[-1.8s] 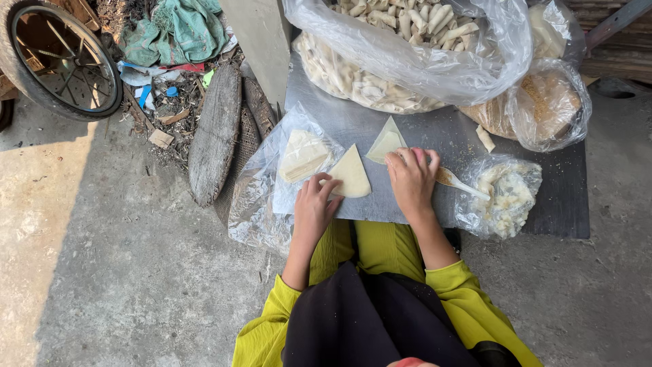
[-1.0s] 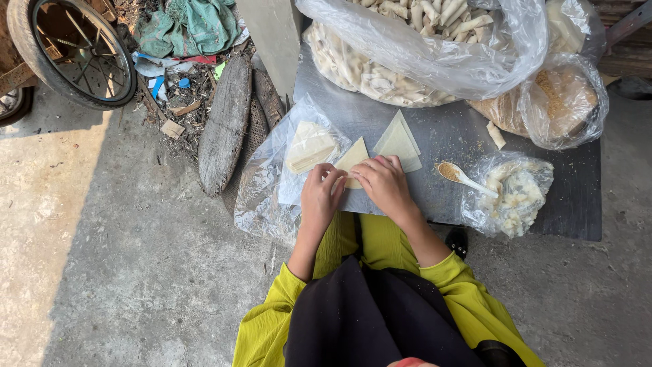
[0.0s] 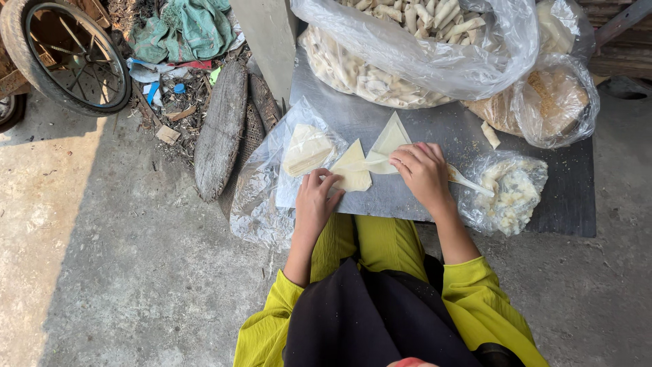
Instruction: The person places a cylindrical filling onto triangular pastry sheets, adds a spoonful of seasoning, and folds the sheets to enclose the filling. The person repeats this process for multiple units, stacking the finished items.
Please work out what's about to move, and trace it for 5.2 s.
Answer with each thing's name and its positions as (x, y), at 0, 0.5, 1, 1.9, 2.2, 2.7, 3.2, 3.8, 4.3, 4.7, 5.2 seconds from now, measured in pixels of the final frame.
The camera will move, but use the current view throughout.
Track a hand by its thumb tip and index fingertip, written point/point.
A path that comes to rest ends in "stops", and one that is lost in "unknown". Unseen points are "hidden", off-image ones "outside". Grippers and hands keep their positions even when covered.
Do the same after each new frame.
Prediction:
triangular pastry sheet: hidden hidden hidden hidden hidden hidden (349, 159) (384, 197) (389, 173) (389, 187) (398, 186)
triangular pastry sheet: hidden hidden hidden (352, 156) (384, 130) (393, 172) (396, 167) stops
triangular pastry sheet: (383, 160) (393, 148) (391, 161) (394, 150) stops
left hand: (341, 192)/(339, 178) (340, 188)/(338, 178) (337, 190)/(340, 178) (345, 175)/(343, 167) (346, 189)/(340, 172) (343, 189)/(340, 178) (339, 182)/(335, 170) (340, 190)/(338, 172) (338, 186)/(337, 174) (339, 187)/(338, 174) (373, 214)/(374, 204)
right hand: (391, 161)/(394, 156) (402, 145)/(405, 139) (401, 187)/(396, 181) (355, 181)/(354, 167) (390, 144)/(393, 137) (394, 193)/(397, 187) (349, 170)/(346, 158) (395, 215)/(396, 209) (399, 181)/(402, 175) (395, 211)/(397, 205) (413, 214)/(421, 200)

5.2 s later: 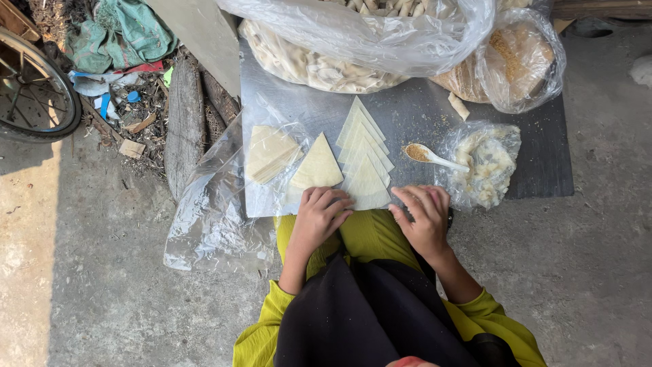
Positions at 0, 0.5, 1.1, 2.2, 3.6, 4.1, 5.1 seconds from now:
left hand: (350, 212)/(349, 202) (380, 206)/(384, 195) (452, 192)/(446, 159) (459, 177)/(448, 149) (464, 190)/(455, 154) stops
right hand: (391, 203)/(396, 188) (479, 182)/(483, 165) (487, 171)/(484, 155) (489, 171)/(477, 148) (488, 178)/(475, 149) (484, 180)/(469, 163) (478, 182)/(465, 170)

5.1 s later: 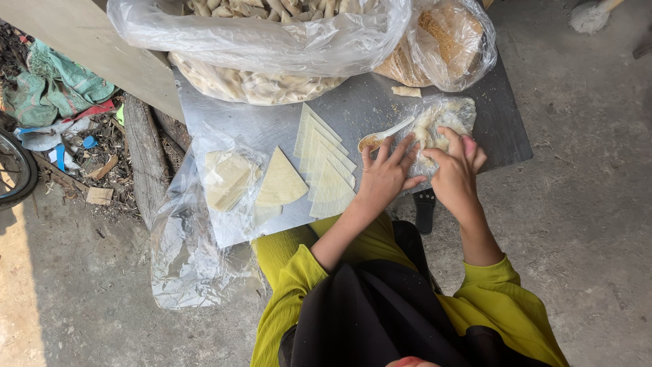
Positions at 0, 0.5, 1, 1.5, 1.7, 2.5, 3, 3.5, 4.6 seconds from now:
left hand: (426, 178)/(413, 145) (424, 179)/(413, 142) (329, 197)/(308, 170) (336, 199)/(302, 171) stops
right hand: (441, 167)/(426, 157) (462, 165)/(443, 155) (362, 183)/(333, 175) (351, 184)/(319, 173) (353, 180)/(319, 165) (356, 165)/(313, 161) (351, 150)/(312, 137) (343, 158)/(321, 142) (345, 147)/(304, 140)

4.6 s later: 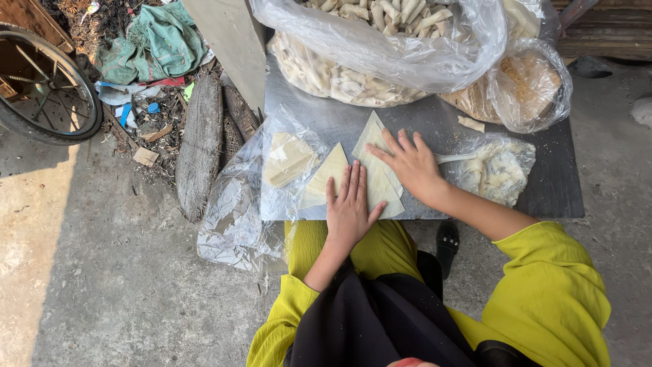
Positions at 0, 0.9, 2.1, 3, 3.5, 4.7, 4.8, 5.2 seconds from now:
white plastic spoon: (448, 158) (448, 158) (448, 158) (442, 165) (564, 93) (537, 119) (493, 150) (403, 215)
left hand: (385, 201)/(360, 167) (386, 200)/(361, 167) (385, 198)/(360, 164) (364, 226)/(367, 213) (367, 226)/(369, 217) (369, 220)/(369, 216) stops
right hand: (402, 159)/(368, 141) (415, 136)/(387, 115) (402, 122)/(379, 99) (449, 150)/(448, 147) (582, 82)/(582, 73) (557, 118)/(549, 110) (510, 145)/(504, 138) (414, 205)/(409, 200)

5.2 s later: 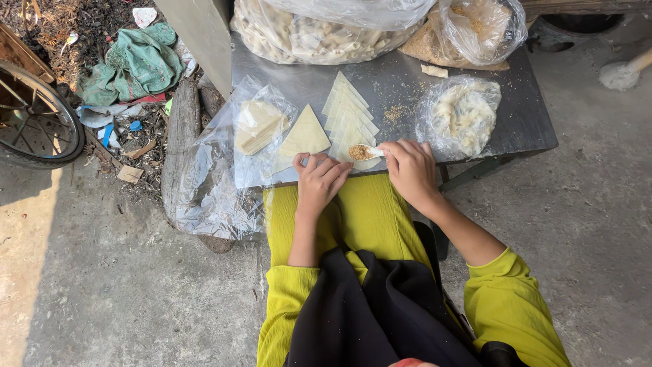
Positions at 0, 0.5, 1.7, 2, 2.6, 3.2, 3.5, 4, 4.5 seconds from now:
white plastic spoon: (375, 152) (373, 152) (414, 134) stops
triangular pastry sheet: (358, 151) (358, 151) (358, 155) (356, 155) (354, 143) (354, 142) (352, 142) (352, 139) (352, 136)
left hand: (346, 169)/(347, 164) (348, 170)/(348, 167) (349, 175)/(350, 167) (350, 173)/(350, 168) (350, 144)/(349, 141) (352, 150)/(349, 145) (349, 149)/(349, 144) (350, 149)/(349, 141) (351, 147)/(348, 137)
right hand: (388, 150)/(383, 146) (390, 153)/(384, 145) (381, 169)/(382, 160) (363, 173)/(363, 158) (358, 143)/(363, 142) (358, 145)/(359, 141) (358, 150)/(357, 143) (360, 144)/(356, 137) (358, 139)/(354, 134)

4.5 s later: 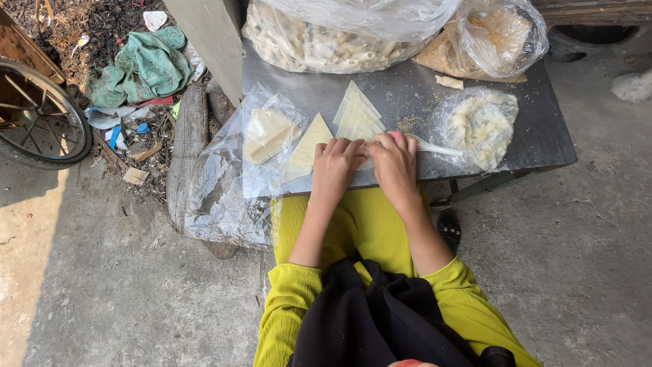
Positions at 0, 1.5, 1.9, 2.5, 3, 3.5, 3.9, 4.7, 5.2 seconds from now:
white plastic spoon: (429, 147) (429, 147) (427, 145) (384, 145) (382, 123) (490, 31) (508, 44) (384, 142) (383, 143)
triangular pastry sheet: (365, 147) (366, 118) (423, 103) stops
left hand: (361, 156)/(359, 147) (361, 149)/(356, 122) (349, 177)/(350, 164) (352, 170)/(351, 168) (347, 170)/(352, 163) (352, 169)/(353, 163) (352, 166)/(349, 163) stops
right hand: (369, 150)/(365, 144) (374, 125)/(374, 112) (432, 131)/(440, 124) (388, 145)/(390, 140) (405, 134)/(401, 121) (499, 53)/(494, 50) (502, 48)/(497, 47) (394, 146)/(390, 139) (397, 149)/(392, 142)

